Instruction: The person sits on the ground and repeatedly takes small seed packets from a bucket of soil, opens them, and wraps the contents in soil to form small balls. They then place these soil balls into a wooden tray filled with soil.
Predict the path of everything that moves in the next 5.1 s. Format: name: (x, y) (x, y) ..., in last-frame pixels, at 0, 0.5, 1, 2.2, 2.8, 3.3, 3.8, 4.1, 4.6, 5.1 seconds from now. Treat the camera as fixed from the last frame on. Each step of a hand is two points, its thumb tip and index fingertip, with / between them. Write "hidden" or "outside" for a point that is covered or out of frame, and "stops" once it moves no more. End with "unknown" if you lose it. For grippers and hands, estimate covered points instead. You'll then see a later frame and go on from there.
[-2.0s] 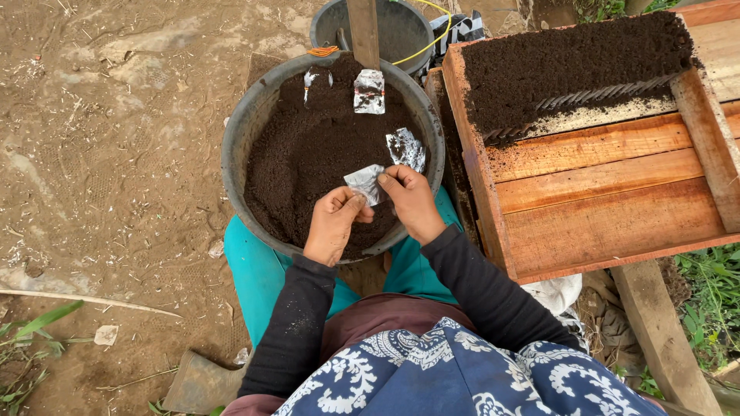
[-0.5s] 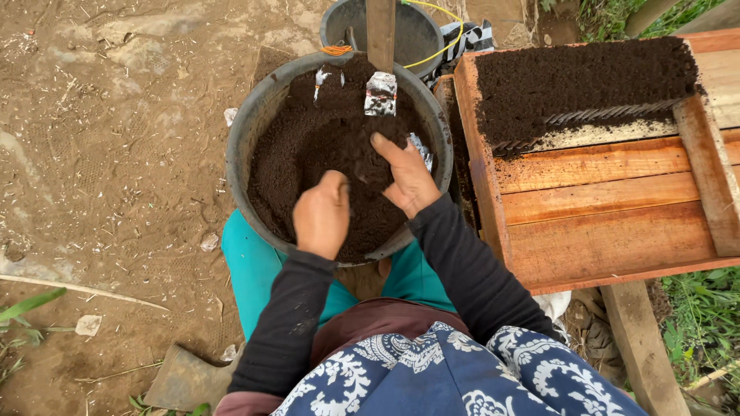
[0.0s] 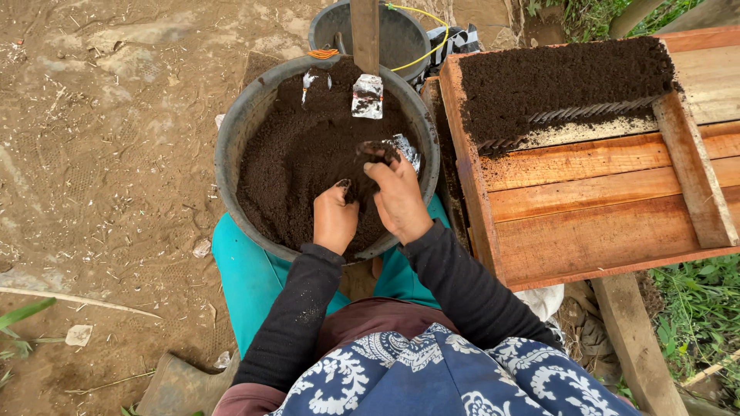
small clear plastic seedling bag: (346, 192) (350, 189) (317, 197) (369, 171) (532, 129) hidden hidden hidden hidden hidden
small clear plastic seedling bag: hidden hidden hidden hidden hidden (398, 155) (355, 191) (357, 196) (338, 204) (340, 209)
left hand: (351, 199)/(354, 195) (342, 186)/(349, 170) (303, 159)/(318, 173) (306, 164)/(341, 168) (335, 187)/(338, 196) (324, 191)/(333, 200) (298, 188)/(309, 191) (344, 203)/(347, 198) (326, 194)/(333, 206) (333, 202)/(324, 181)
right hand: (367, 165)/(363, 146) (368, 205)/(363, 200) (324, 238)/(342, 204) (369, 176)/(376, 163) (527, 125)/(535, 132) (406, 178)/(404, 184) (360, 187)/(361, 185) (367, 186)/(368, 186) (350, 189)/(350, 181) (345, 194)/(340, 193)

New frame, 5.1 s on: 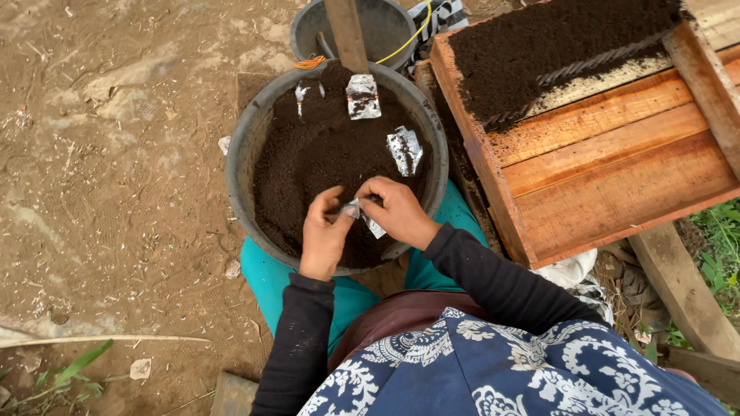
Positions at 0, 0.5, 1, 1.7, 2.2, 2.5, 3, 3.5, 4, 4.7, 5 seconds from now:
small clear plastic seedling bag: (362, 216) (309, 206) (353, 190) (358, 193) (345, 211) (320, 209) (333, 206) (333, 204) (324, 209) (371, 167) (566, 89)
left hand: (353, 211)/(341, 191) (292, 201)/(287, 185) (350, 202)/(354, 194) (363, 193)/(370, 179) (322, 181)/(351, 194) (297, 175)/(319, 183) (298, 197)/(317, 199) (307, 179)/(323, 187) (291, 181)/(317, 191) (328, 156)/(352, 157) (344, 162)/(355, 170)
right hand: (364, 201)/(359, 201) (336, 220)/(334, 198) (365, 140)/(364, 129) (381, 182)/(371, 175) (357, 220)/(347, 205) (350, 166)/(356, 152) (334, 149)/(338, 134) (351, 204)/(333, 195) (347, 229)/(341, 213) (379, 172)/(382, 152) (555, 87)/(558, 81)

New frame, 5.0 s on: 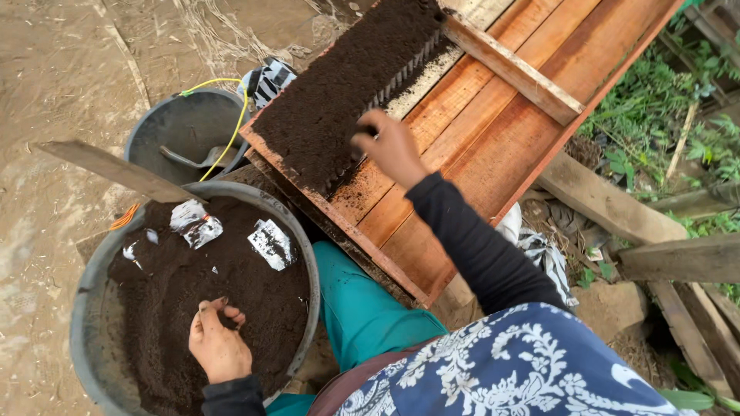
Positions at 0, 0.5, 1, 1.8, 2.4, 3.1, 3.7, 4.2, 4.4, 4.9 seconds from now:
small clear plastic seedling bag: hidden hidden (275, 239) (245, 330) (223, 344) (185, 377) (247, 331) (235, 326) (229, 333) (206, 362)
left hand: (203, 304)/(221, 302) (214, 321)/(225, 316) (187, 361)/(206, 351) (238, 350)/(244, 340) (214, 339)/(225, 338) (161, 384)/(158, 358) (240, 339)/(247, 333) (244, 325)/(241, 310) (226, 332)/(226, 316) (167, 362)/(192, 364)
right hand: (354, 138)/(356, 130) (343, 128)/(350, 127) (290, 273)/(295, 279) (251, 313)/(257, 313) (231, 365)/(216, 333) (219, 351)/(203, 328) (174, 317)/(174, 300) (204, 334)/(185, 320) (260, 332)/(252, 338) (270, 339)/(281, 330)

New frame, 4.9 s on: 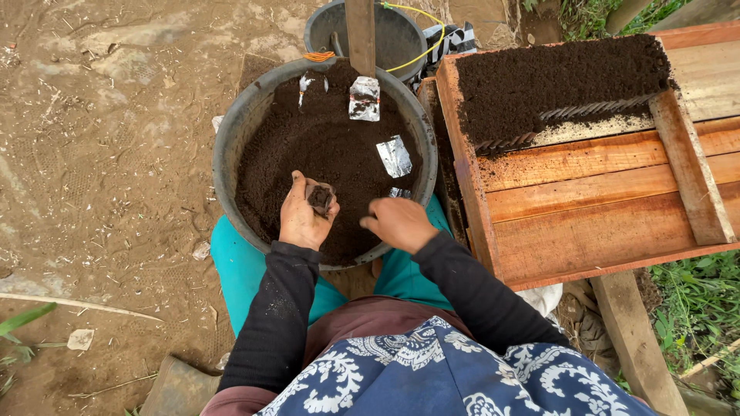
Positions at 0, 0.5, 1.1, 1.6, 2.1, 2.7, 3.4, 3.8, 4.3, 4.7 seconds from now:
small clear plastic seedling bag: (320, 199) (324, 203) (333, 199) (545, 129) (550, 116) hidden hidden hidden hidden hidden
small clear plastic seedling bag: (399, 194) (399, 194) (399, 194) (399, 194) (399, 194) (374, 187) (342, 179) (332, 189) (331, 194) (304, 198)
left hand: (294, 176)/(314, 191) (287, 186)/(314, 190) (295, 171)/(323, 178) (308, 177)/(322, 188) (314, 184)/(316, 197) (277, 193)/(292, 200) (344, 196)/(342, 200) (326, 194)/(339, 195) (317, 187)/(320, 179) (291, 185)/(304, 181)
right hand: (368, 221)/(375, 223) (345, 151)/(357, 141) (331, 179)/(348, 160) (526, 132)/(539, 123) (539, 105)/(544, 115) (337, 201)/(346, 180) (361, 173)/(367, 174) (347, 195)/(344, 191) (350, 178)/(353, 169) (329, 215)/(321, 203)

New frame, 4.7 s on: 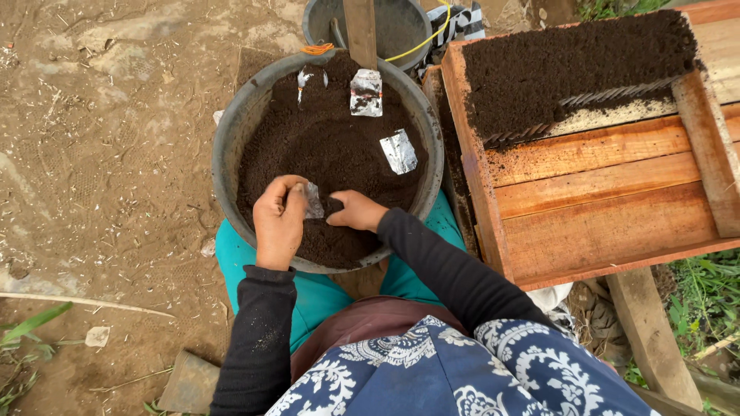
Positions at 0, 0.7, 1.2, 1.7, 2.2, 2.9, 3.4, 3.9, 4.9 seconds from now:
small clear plastic seedling bag: (309, 201) (347, 192) (353, 195) (317, 204) (327, 210) (319, 199) (319, 204) (330, 200) (571, 107)
left hand: (294, 190)/(307, 185) (347, 206)/(354, 203) (352, 195)/(362, 190) (293, 175)/(317, 189) (288, 192)/(313, 205) (287, 182)/(311, 182) (289, 176)/(306, 196) (283, 169)/(318, 171) (319, 193)/(316, 200)
right hand: (335, 214)/(327, 202) (365, 182)/(367, 162) (369, 216)/(366, 211) (366, 181)/(370, 170) (336, 155)/(346, 138) (345, 176)/(330, 158) (337, 172)/(340, 156) (330, 164)/(330, 153) (562, 98)/(562, 105)

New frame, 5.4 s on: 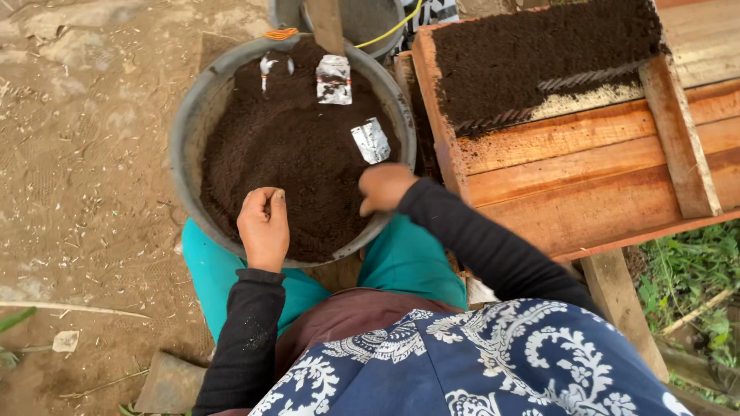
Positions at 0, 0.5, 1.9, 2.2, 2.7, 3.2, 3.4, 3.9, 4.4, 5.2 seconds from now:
small clear plastic seedling bag: hidden (362, 141) (319, 174) (314, 190) (310, 194) (265, 188) (266, 183) (327, 184) (324, 186) (298, 196)
left hand: (275, 194)/(284, 199) (248, 199)/(261, 200) (325, 194)/(321, 182) (309, 195)/(318, 199) (307, 196)/(309, 191) (247, 186)/(236, 170) (244, 180)/(253, 171) (326, 192)/(333, 183) (330, 197)/(339, 196) (273, 165)/(293, 183)
right hand: (364, 213)/(379, 203) (362, 138)/(359, 113) (332, 173)/(338, 176) (333, 183)/(335, 174) (326, 189)/(321, 186) (265, 161)/(279, 139) (290, 207)/(282, 189) (338, 133)/(343, 120) (343, 165)/(341, 135) (345, 197)/(344, 184)

